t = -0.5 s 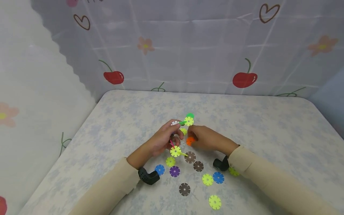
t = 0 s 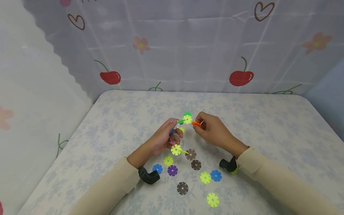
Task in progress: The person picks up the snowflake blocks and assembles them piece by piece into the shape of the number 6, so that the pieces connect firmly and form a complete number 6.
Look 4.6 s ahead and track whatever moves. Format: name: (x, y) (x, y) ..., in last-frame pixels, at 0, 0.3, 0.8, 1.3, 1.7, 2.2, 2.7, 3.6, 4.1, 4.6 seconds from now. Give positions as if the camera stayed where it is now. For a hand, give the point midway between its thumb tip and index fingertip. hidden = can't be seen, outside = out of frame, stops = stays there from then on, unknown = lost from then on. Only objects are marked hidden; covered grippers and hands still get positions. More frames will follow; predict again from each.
multicolored chain of snowflake blocks: (173, 137) (173, 138) (176, 143) (174, 145) (175, 146) (180, 147) (167, 147) (161, 153) (161, 152) (164, 154)
orange snowflake block: (196, 124) (196, 123) (197, 123) (196, 124) (195, 126) (196, 119) (177, 118) (177, 126) stops
white snowflake block: hidden hidden hidden hidden hidden hidden (179, 143) (180, 144) (186, 126) (185, 126)
left hand: (180, 122) (181, 122) (184, 124) (186, 122) (188, 125) (192, 127) (175, 123) (176, 125) (178, 128) (180, 128)
right hand: (196, 127) (196, 126) (196, 127) (195, 129) (194, 130) (196, 124) (190, 137) (182, 143) (190, 125) (189, 125)

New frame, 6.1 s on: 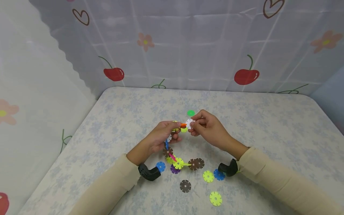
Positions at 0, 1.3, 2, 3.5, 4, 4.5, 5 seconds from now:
multicolored chain of snowflake blocks: (168, 152) (172, 148) (174, 155) (177, 152) (178, 153) (179, 154) (180, 156)
orange snowflake block: (183, 126) (185, 120) (181, 124) hidden (172, 128) (173, 129) hidden
white snowflake block: (190, 124) (191, 120) (186, 122) (174, 120) (174, 122) (176, 122) (173, 122)
yellow-green snowflake block: (184, 130) (184, 130) (184, 130) (184, 121) (182, 122) stops
left hand: (184, 126) (187, 122) (187, 122) (177, 121) (175, 121) (177, 122) (180, 122)
right hand: (193, 122) (195, 118) (190, 121) (186, 124) (184, 125) stops

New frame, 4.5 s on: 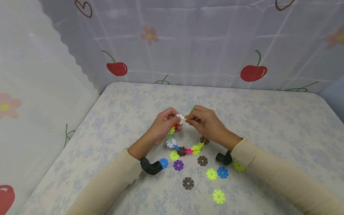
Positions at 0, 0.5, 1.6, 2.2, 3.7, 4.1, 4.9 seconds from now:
orange snowflake block: (176, 126) hidden (166, 134) (166, 132) hidden hidden hidden
white snowflake block: (180, 119) (177, 118) (169, 123) (169, 122) (172, 121) stops
yellow-green snowflake block: (187, 119) (185, 119) (177, 121) (177, 120) (179, 121) (180, 121) hidden
white snowflake block: hidden hidden (179, 128) (190, 115) (185, 120) stops
green snowflake block: (192, 109) (192, 109) (192, 109) (192, 109) (192, 109) (192, 109) (199, 114)
left hand: (181, 119) (184, 119) (177, 123) (179, 122) (183, 122) (184, 122) (188, 121)
right hand: (188, 122) (186, 122) (181, 127) (191, 115) (187, 119) (201, 108) (200, 116)

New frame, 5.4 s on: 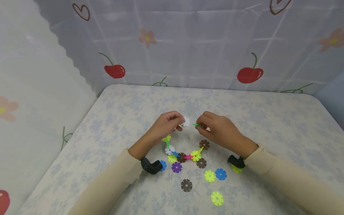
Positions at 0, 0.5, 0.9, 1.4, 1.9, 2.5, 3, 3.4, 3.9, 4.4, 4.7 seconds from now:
multicolored chain of snowflake blocks: (182, 157) (183, 158) (183, 159) (187, 159) (203, 161) (204, 161) (204, 161) (205, 161) (206, 162) (205, 162) (204, 159)
orange snowflake block: hidden hidden hidden hidden (180, 146) (179, 146) (178, 147) (179, 147) (180, 148) (179, 149) (176, 153)
white snowflake block: hidden hidden hidden hidden (179, 139) (178, 139) (177, 140) (178, 141) (178, 142) (178, 143) (173, 147)
yellow-green snowflake block: hidden hidden hidden hidden (182, 134) (181, 135) hidden hidden hidden hidden (175, 141)
white snowflake block: (185, 122) (186, 120) (186, 122) (190, 122) (187, 125) (186, 126) (184, 126) (185, 126) (185, 127) (181, 132) (178, 135)
pink snowflake block: (241, 154) (241, 154) (241, 154) (241, 154) (241, 154) (243, 153) (225, 129) (202, 126) (200, 127) (198, 128) (189, 127)
left hand: (186, 121) (187, 120) (188, 121) (190, 122) (195, 126) (194, 128) (194, 129) (196, 128) (195, 129) (195, 131) (191, 127)
right hand: (199, 129) (199, 129) (198, 130) (198, 129) (211, 131) (244, 154) (227, 132) (206, 127) (204, 127) (202, 129) (212, 130)

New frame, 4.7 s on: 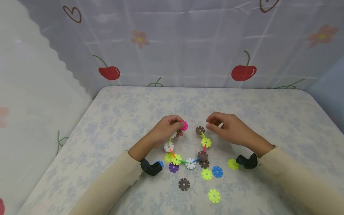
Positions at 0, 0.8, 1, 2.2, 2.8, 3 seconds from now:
yellow-green snowflake block: (234, 164) (233, 162) (231, 157) (193, 128) (190, 128) (190, 128)
right hand: (208, 129) (235, 162) (232, 156) (197, 131) stops

